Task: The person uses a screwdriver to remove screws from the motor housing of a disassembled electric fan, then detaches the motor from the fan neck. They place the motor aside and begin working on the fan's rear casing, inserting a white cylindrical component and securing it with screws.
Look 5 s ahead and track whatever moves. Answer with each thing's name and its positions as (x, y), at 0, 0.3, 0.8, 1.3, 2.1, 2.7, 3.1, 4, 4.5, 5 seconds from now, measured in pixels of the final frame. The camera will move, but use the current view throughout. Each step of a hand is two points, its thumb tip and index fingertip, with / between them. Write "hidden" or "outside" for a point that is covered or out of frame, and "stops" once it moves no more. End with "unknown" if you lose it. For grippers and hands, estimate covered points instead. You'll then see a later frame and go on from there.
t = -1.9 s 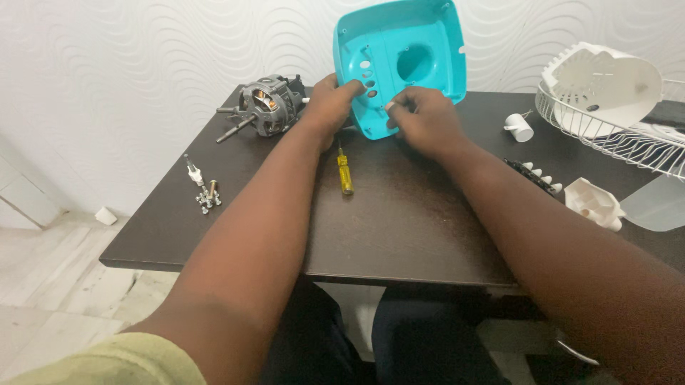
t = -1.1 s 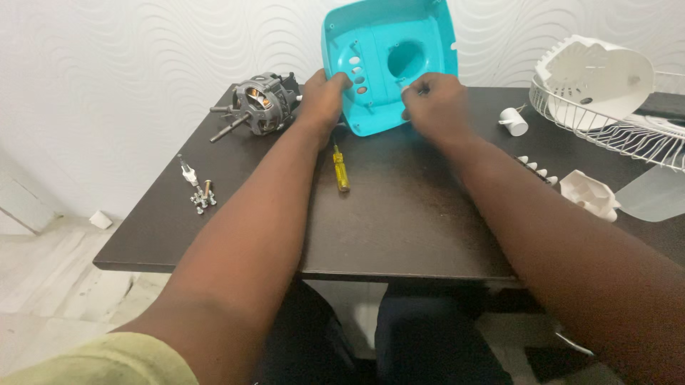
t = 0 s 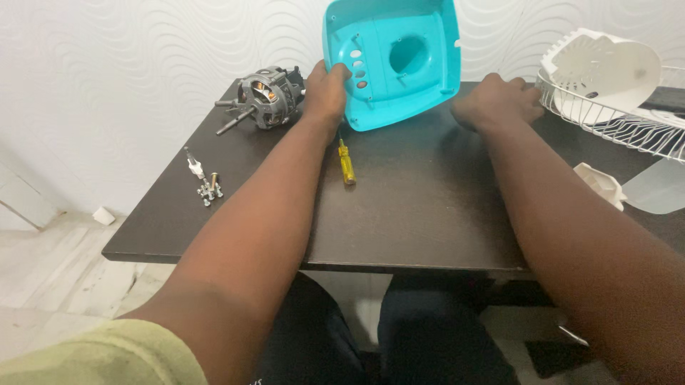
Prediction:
teal plastic fan casing: (392, 58) (392, 57) (393, 58) (397, 60) (402, 61) stops
white cylindrical capacitor with wires: (481, 100) (460, 92) (423, 79) (421, 65) (414, 67) (419, 72) (421, 75) stops
left hand: (344, 70)/(348, 66) (344, 71)/(347, 71) (340, 55)/(339, 64) (348, 53)/(338, 62) (350, 51)/(332, 43) (346, 54)/(312, 25) (341, 120)/(332, 91) (229, 185)/(217, 183) (224, 184)/(212, 182) (222, 182)/(213, 183)
right hand: (461, 106)/(494, 91) (461, 113)/(484, 96) (410, 93)/(422, 71) (420, 84)/(417, 68) (415, 87)/(413, 71) (411, 86)/(430, 57) stops

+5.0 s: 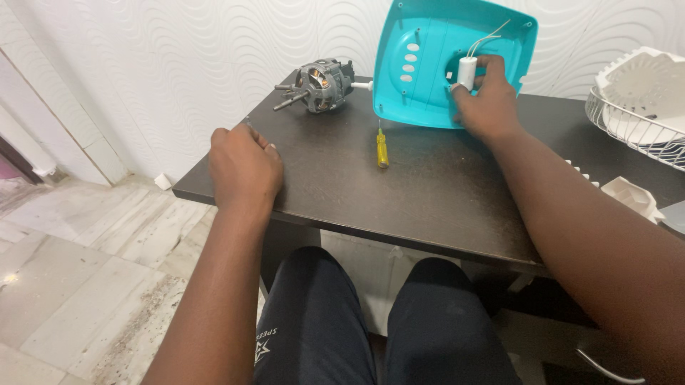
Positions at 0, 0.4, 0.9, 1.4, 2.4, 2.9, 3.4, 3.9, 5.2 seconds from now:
left hand: (268, 148)/(260, 147) (283, 129)/(275, 135) (453, 70)/(454, 60) (453, 77)/(451, 65) (443, 74)/(451, 59) (446, 83)/(451, 75) (449, 90)/(454, 77) (447, 95)/(455, 81) (449, 81)/(456, 70)
right hand: (456, 88)/(479, 61) (457, 86)/(479, 60) (461, 90)/(479, 64) (474, 83)/(481, 76) (469, 81)/(482, 69) (470, 82)/(483, 70) (469, 81)/(479, 68) (467, 83)/(481, 71) (466, 83)/(473, 74)

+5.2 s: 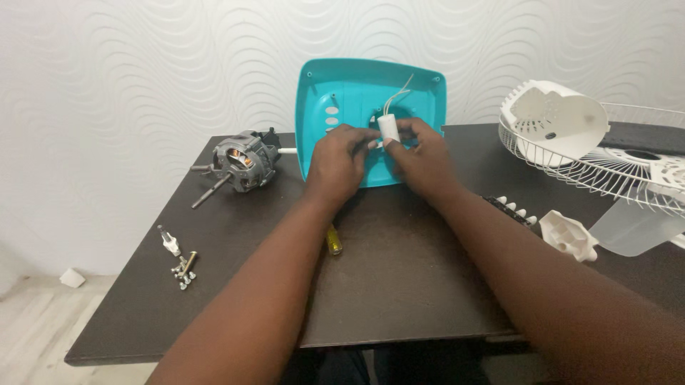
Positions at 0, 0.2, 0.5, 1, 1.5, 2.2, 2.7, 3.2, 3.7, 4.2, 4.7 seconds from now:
left hand: (371, 144)/(375, 134) (368, 146)/(376, 134) (377, 150)/(372, 138) (378, 151)/(375, 143) (376, 150)/(372, 146) (375, 147)/(368, 147) (375, 146)/(367, 144) (377, 145)/(365, 139) (375, 144)/(371, 139) (375, 145)/(371, 136) (377, 148)/(376, 140)

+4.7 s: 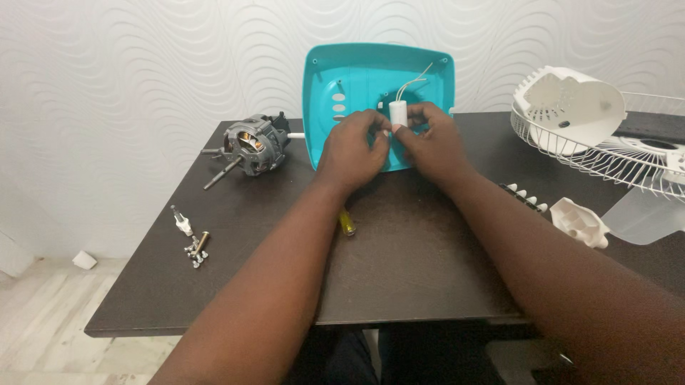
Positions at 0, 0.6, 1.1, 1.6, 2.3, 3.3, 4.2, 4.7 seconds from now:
teal plastic fan casing: (379, 108) (379, 108) (379, 109) (378, 109) (378, 109) (374, 109) (367, 103) (358, 102)
white cylindrical capacitor with wires: (398, 114) (399, 114) (398, 115) (399, 115) (397, 115) (395, 127) (392, 128) (385, 126)
yellow-handled screwdriver: (346, 222) (346, 222) (346, 222) (346, 222) (346, 222) (346, 222) (345, 213) (382, 173)
small silver screw: (387, 132) (388, 130) (387, 132) (388, 131) (387, 132) (382, 130) (378, 129) (372, 127)
left hand: (385, 134)/(384, 125) (386, 137)/(379, 128) (386, 139)/(383, 126) (387, 140)/(377, 128) (385, 139)/(382, 127) (384, 137)/(377, 124) (378, 136)/(372, 123) (373, 139)/(368, 118)
right hand: (395, 128)/(401, 115) (395, 129)/(403, 115) (396, 129)/(403, 115) (395, 128)/(403, 114) (394, 131)/(402, 117) (410, 118)/(420, 119) (347, 218)/(378, 207) (395, 176)/(398, 170)

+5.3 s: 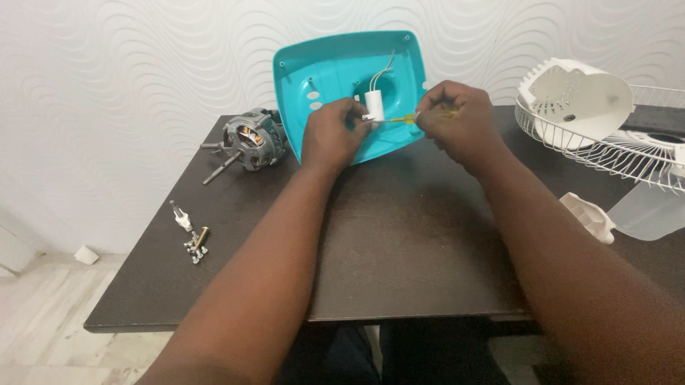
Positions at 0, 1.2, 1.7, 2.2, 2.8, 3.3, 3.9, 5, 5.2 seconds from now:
yellow-handled screwdriver: (412, 118) (400, 121) (394, 120) (399, 127) (395, 125) (401, 128) (392, 120) stops
right hand: (419, 118)/(421, 114) (384, 124)/(394, 115) (379, 124)/(389, 114) (373, 121)/(386, 118) (371, 122)/(386, 115) (381, 120)/(405, 135) (376, 123)/(395, 123) (377, 120)/(388, 114) (376, 121)/(385, 113)

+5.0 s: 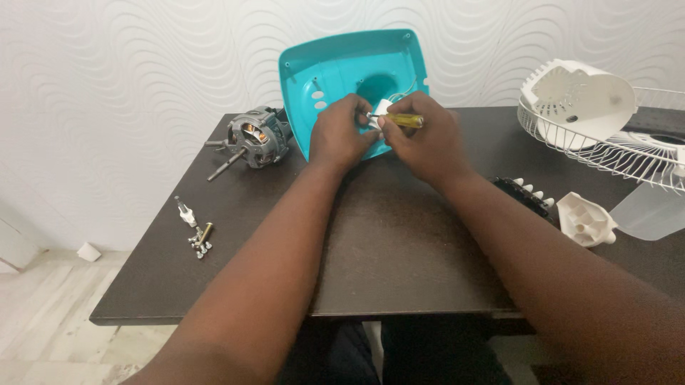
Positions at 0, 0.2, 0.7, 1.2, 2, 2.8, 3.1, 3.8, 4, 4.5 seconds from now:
right hand: (382, 120)/(393, 113) (381, 120)/(390, 112) (380, 119)/(397, 127) (381, 111)/(396, 111) (380, 110)/(409, 131) (376, 122)/(383, 113) (381, 117)/(394, 106) (382, 116)/(385, 107) (382, 125)/(380, 113) (376, 113)/(393, 122)

